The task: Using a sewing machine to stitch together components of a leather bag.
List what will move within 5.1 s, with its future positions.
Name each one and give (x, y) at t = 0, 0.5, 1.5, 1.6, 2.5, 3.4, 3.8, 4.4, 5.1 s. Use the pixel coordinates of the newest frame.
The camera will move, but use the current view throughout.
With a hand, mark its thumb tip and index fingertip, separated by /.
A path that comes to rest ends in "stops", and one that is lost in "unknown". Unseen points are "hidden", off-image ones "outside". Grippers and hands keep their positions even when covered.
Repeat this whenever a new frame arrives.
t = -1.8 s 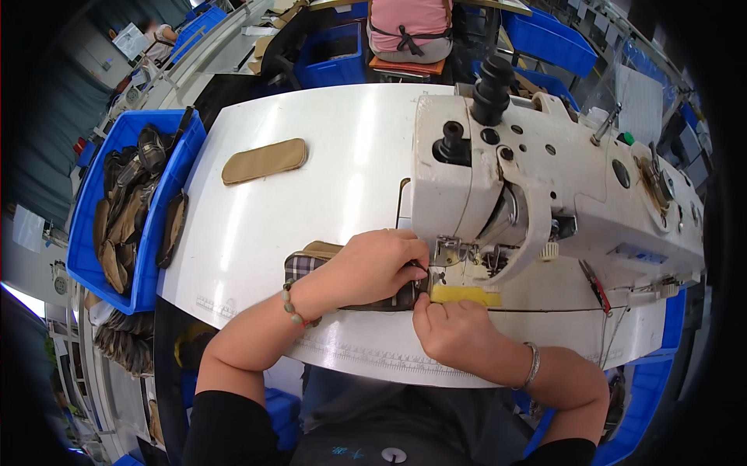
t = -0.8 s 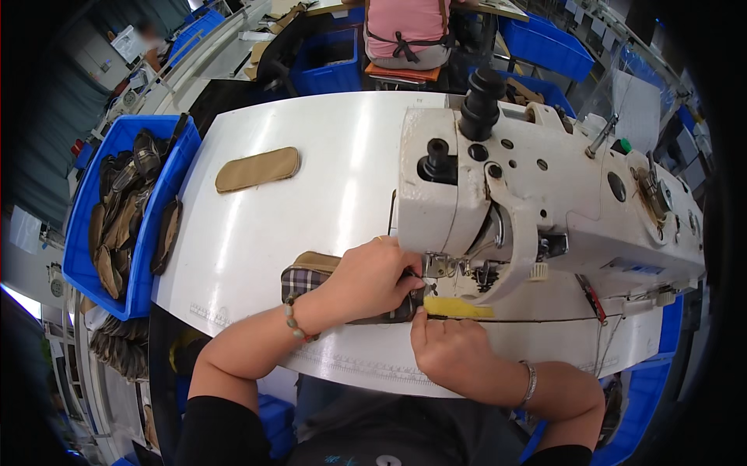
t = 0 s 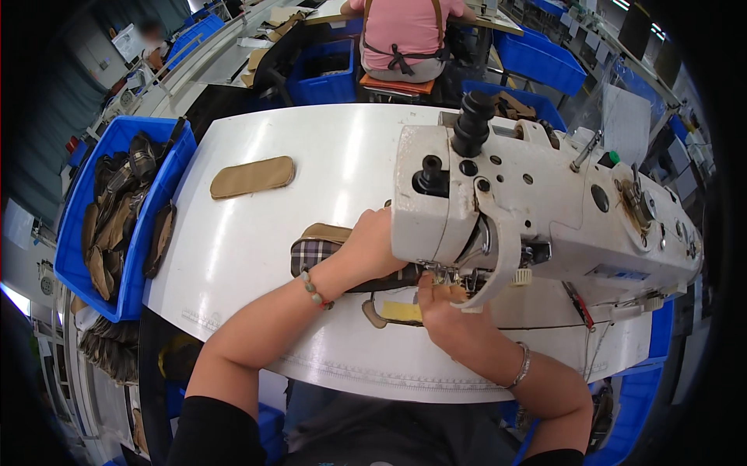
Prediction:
plaid and tan leather pouch: (356, 260) (357, 261) (352, 254) (352, 254) (354, 256) (351, 259) (349, 260) (391, 306) (396, 298)
left hand: (416, 247)/(424, 232) (400, 255)/(405, 241) (411, 271)/(408, 267) (411, 271)/(405, 267) (407, 277)/(410, 260) (410, 270)/(419, 249) (410, 265)/(418, 245) (426, 267)/(414, 260) (428, 263)/(420, 257)
right hand: (437, 303)/(429, 275) (439, 301)/(428, 272) (433, 285)/(431, 281) (431, 285)/(432, 284) (435, 312)/(426, 283) (433, 307)/(423, 283) (431, 308)/(421, 285) (443, 299)/(441, 280) (443, 289)/(433, 275)

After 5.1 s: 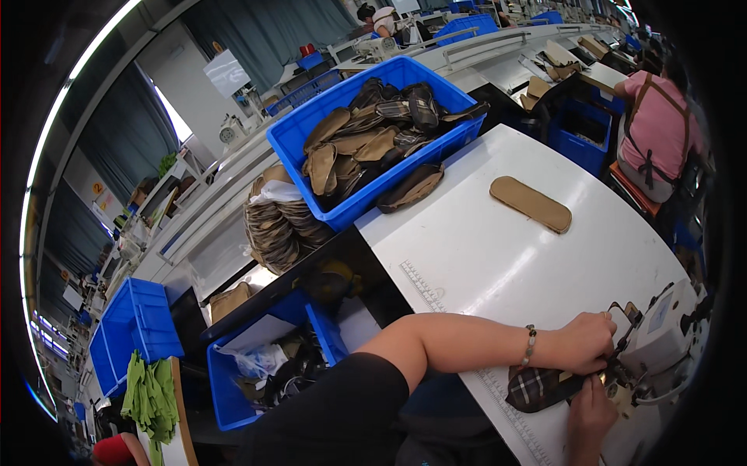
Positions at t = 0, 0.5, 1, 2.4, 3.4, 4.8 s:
plaid and tan leather pouch: (557, 376) (542, 370) (545, 375) (549, 378) (559, 382) (575, 365)
left hand: (596, 367)/(595, 358) (590, 359)/(592, 348) (589, 362)/(602, 345) (589, 348)/(600, 340) (553, 385)/(580, 375) (551, 392)/(575, 381)
right hand: (586, 393)/(592, 378) (555, 402)/(564, 395) (555, 403)/(558, 404) (523, 420)/(535, 430) (540, 423)/(549, 425) (544, 423)/(554, 410)

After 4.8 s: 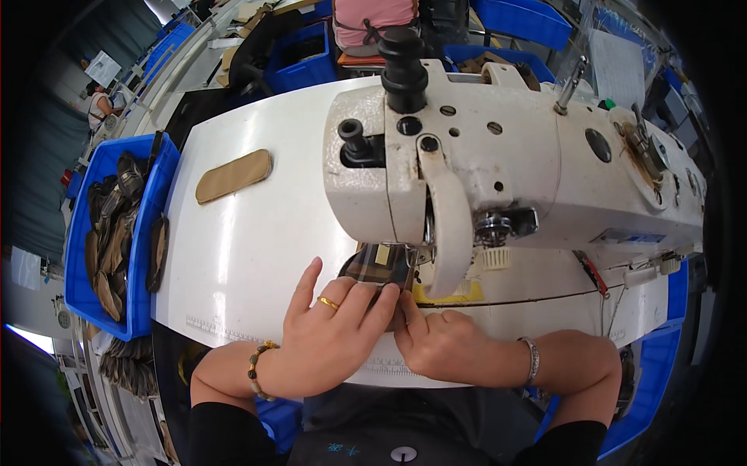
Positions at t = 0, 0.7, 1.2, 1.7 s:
plaid and tan leather pouch: (382, 269) (385, 267) (388, 252) (399, 253)
left hand: (373, 317)/(387, 289) (387, 319)/(406, 297) (398, 287)/(408, 269) (389, 272)/(396, 264)
right hand: (417, 332)/(414, 315) (420, 343)/(416, 328) (422, 319)/(417, 303) (425, 275)/(422, 268)

